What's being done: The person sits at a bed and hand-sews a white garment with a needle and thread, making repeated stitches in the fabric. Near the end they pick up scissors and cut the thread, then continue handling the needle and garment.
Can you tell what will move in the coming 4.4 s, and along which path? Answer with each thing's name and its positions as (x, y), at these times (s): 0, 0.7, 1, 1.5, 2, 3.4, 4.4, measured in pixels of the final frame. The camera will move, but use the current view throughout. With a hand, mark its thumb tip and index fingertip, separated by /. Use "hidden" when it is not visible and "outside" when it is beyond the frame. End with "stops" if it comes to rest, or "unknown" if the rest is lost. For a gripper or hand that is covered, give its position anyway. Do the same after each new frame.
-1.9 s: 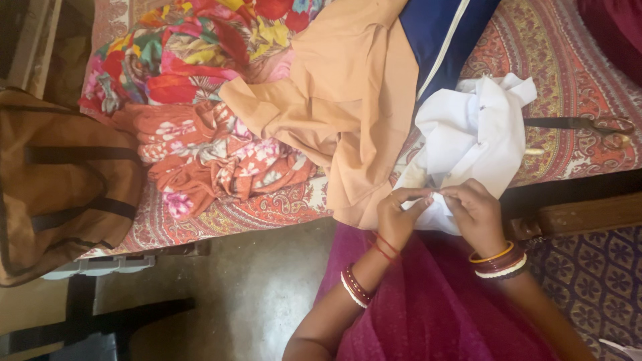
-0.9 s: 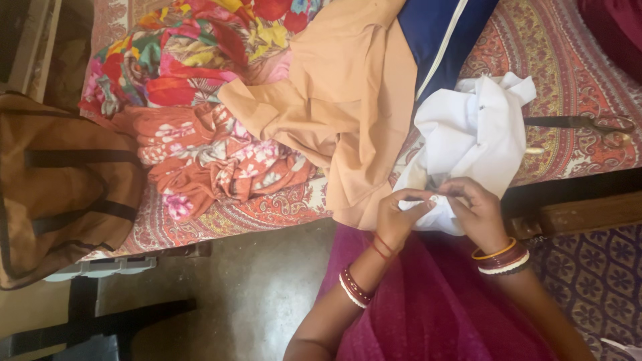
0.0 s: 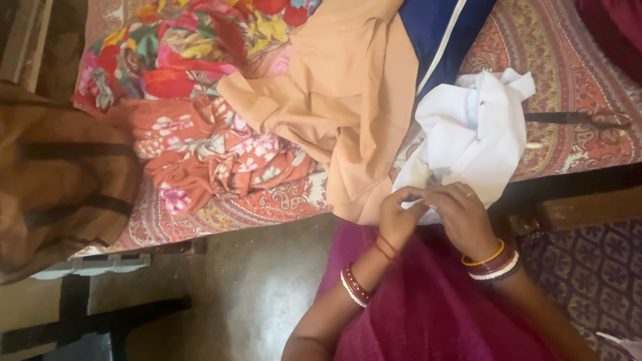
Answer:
sewing needle with thread: (425, 196) (427, 195) (434, 199) (479, 183) (428, 199) (430, 201) (437, 190)
left hand: (428, 202)/(427, 196) (426, 203)/(427, 200) (425, 207)/(425, 204) (421, 207)/(421, 207) (420, 205)/(421, 202) (421, 209)/(421, 206) (425, 192)/(424, 187)
right hand: (434, 203)/(429, 197) (437, 201)/(432, 195) (441, 199)/(436, 196) (485, 178)/(486, 175) (442, 203)/(437, 194) (445, 210)/(435, 201) (441, 193)/(445, 193)

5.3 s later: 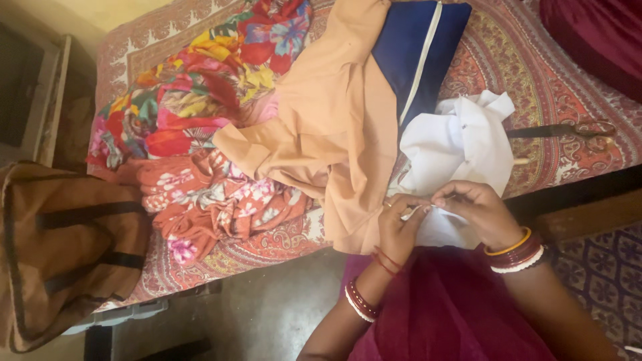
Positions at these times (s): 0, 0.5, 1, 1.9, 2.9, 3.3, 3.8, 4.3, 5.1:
white garment: (455, 163) (454, 163) (444, 160) (455, 158) (466, 189) (468, 192) (471, 188) (434, 177) (431, 169)
sewing needle with thread: (432, 202) (447, 186) (455, 156) (447, 177) (451, 139) (453, 143) (458, 133) (460, 121) (464, 100)
left hand: (428, 208)/(426, 203) (429, 206)/(428, 200) (426, 202)/(424, 196) (433, 189)/(432, 185) (445, 135)/(444, 134) (444, 138)/(444, 138) (454, 137)/(454, 137) (436, 119)/(436, 118) (461, 108)/(459, 105)
right hand: (442, 202)/(436, 200) (457, 176)/(454, 178) (455, 154)/(457, 151) (450, 180)/(449, 175) (460, 143)/(453, 138) (462, 148)/(454, 142) (467, 135)/(462, 131) (443, 119)/(439, 114) (471, 100)/(465, 98)

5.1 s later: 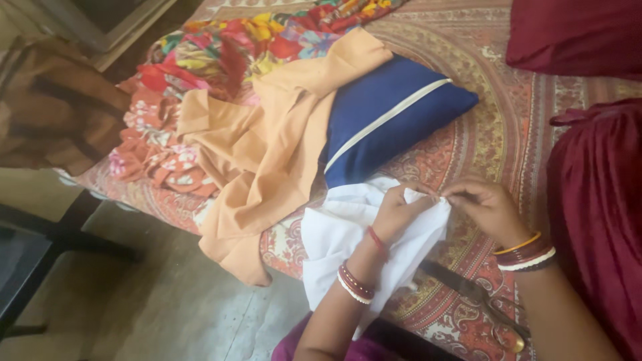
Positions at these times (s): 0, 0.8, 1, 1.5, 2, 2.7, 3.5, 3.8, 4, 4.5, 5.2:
white garment: (366, 241) (369, 241) (368, 242) (369, 240) (370, 240) (369, 239) (369, 240) (367, 238) (361, 239) (382, 246) (358, 238)
sewing needle with thread: (442, 196) (438, 206) (437, 206) (437, 206) (438, 207) (438, 205) (438, 205) (443, 202) (449, 191) (463, 173) (429, 213)
left hand: (433, 202)/(435, 198) (428, 212)/(431, 209) (427, 212)/(430, 209) (427, 213)/(432, 207) (434, 218)/(434, 208) (430, 216)/(432, 207) (429, 216)/(431, 208) (425, 212)/(429, 202) (421, 200)/(422, 189) (424, 141)/(431, 128) (423, 241)/(419, 236)
right hand: (450, 200)/(445, 194) (446, 212)/(441, 206) (445, 210)/(441, 205) (445, 210)/(440, 205) (446, 212)/(441, 205) (445, 210)/(441, 204) (445, 211)/(441, 205) (452, 206)/(446, 200) (456, 194)/(451, 189) (473, 176)/(471, 170) (437, 217)/(430, 212)

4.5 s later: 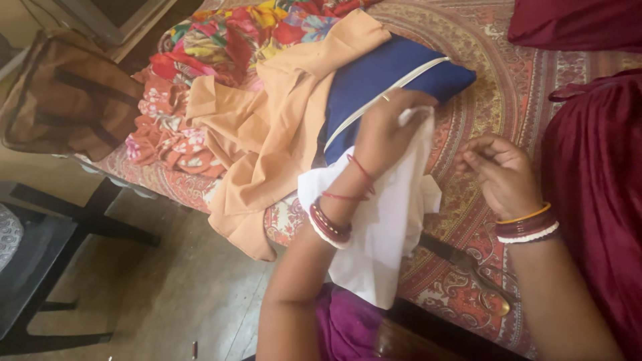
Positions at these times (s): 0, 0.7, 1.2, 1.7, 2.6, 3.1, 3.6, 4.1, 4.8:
white garment: (379, 221) (359, 217) stops
sewing needle with thread: (461, 151) (429, 192) (432, 219) (431, 218) (433, 219) (429, 217) (430, 203) (426, 222) (423, 209)
left hand: (420, 118)/(426, 105) (422, 218)/(418, 214) (425, 230)/(420, 227) (426, 229)/(419, 222) (422, 234)/(423, 229) stops
right hand: (471, 154)/(469, 148) (437, 196)/(430, 192) (443, 220)/(436, 215) (439, 219)/(434, 213) (440, 220)/(437, 215) (435, 219)/(436, 211) (443, 209)/(433, 198) (433, 225)/(429, 220) (426, 212)/(426, 207)

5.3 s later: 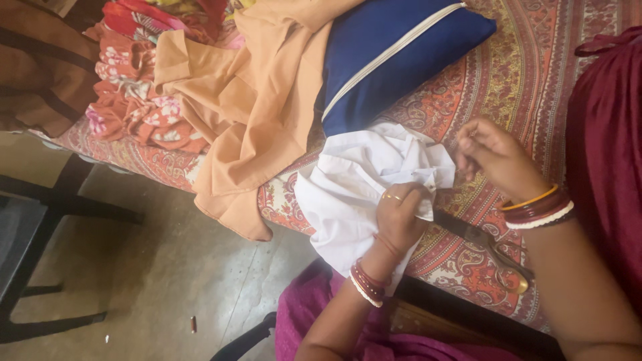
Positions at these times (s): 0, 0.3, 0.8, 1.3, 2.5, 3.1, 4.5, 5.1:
large metal scissors: (478, 237) (478, 237) (478, 237) (483, 235) (493, 254) (487, 249) (489, 243) (491, 244)
sewing needle with thread: (457, 142) (477, 129) hidden hidden hidden hidden hidden hidden
left hand: (426, 201)/(427, 196) (426, 195)/(424, 191) (428, 198)/(426, 195) (423, 209)/(429, 198) (426, 213)/(434, 202) stops
right hand: (464, 142)/(460, 143) (478, 132)/(477, 133) (496, 175)/(492, 176) (497, 246)/(497, 240) (497, 289)/(512, 279) (496, 287)/(512, 280) (481, 277)/(522, 278) (482, 280)/(523, 282)

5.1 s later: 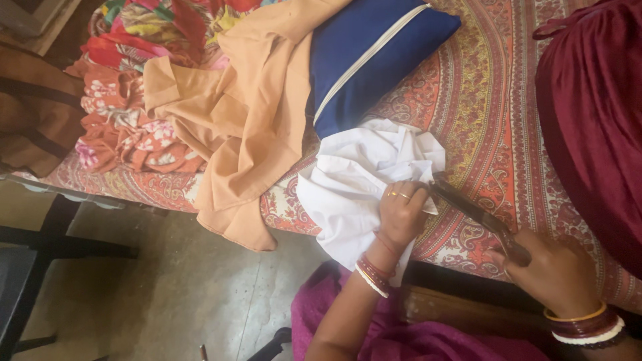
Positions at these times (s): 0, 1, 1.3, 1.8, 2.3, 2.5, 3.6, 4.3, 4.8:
white garment: (363, 187) (365, 187) (364, 188) (361, 187) (359, 189) (359, 189) (360, 188) (300, 74) (322, 136)
large metal scissors: (488, 221) (504, 209) (515, 204) (499, 170) (491, 145) (493, 147) (496, 149) (496, 149) hidden
left hand: (423, 201)/(428, 193) (420, 200)/(426, 190) (416, 189)/(418, 182) (409, 178)/(409, 170) (404, 178)/(403, 173) (401, 176)/(399, 172) (293, 148)/(295, 144) (90, 12)/(66, 1) (252, 75)/(233, 60)
right hand: (484, 258)/(522, 254) (502, 243)/(520, 241) (513, 239)/(542, 234) (500, 195)/(525, 192) (496, 175)/(492, 174) (483, 178)/(480, 179) (389, 210)/(388, 206) (405, 0)/outside (367, 89)/(372, 82)

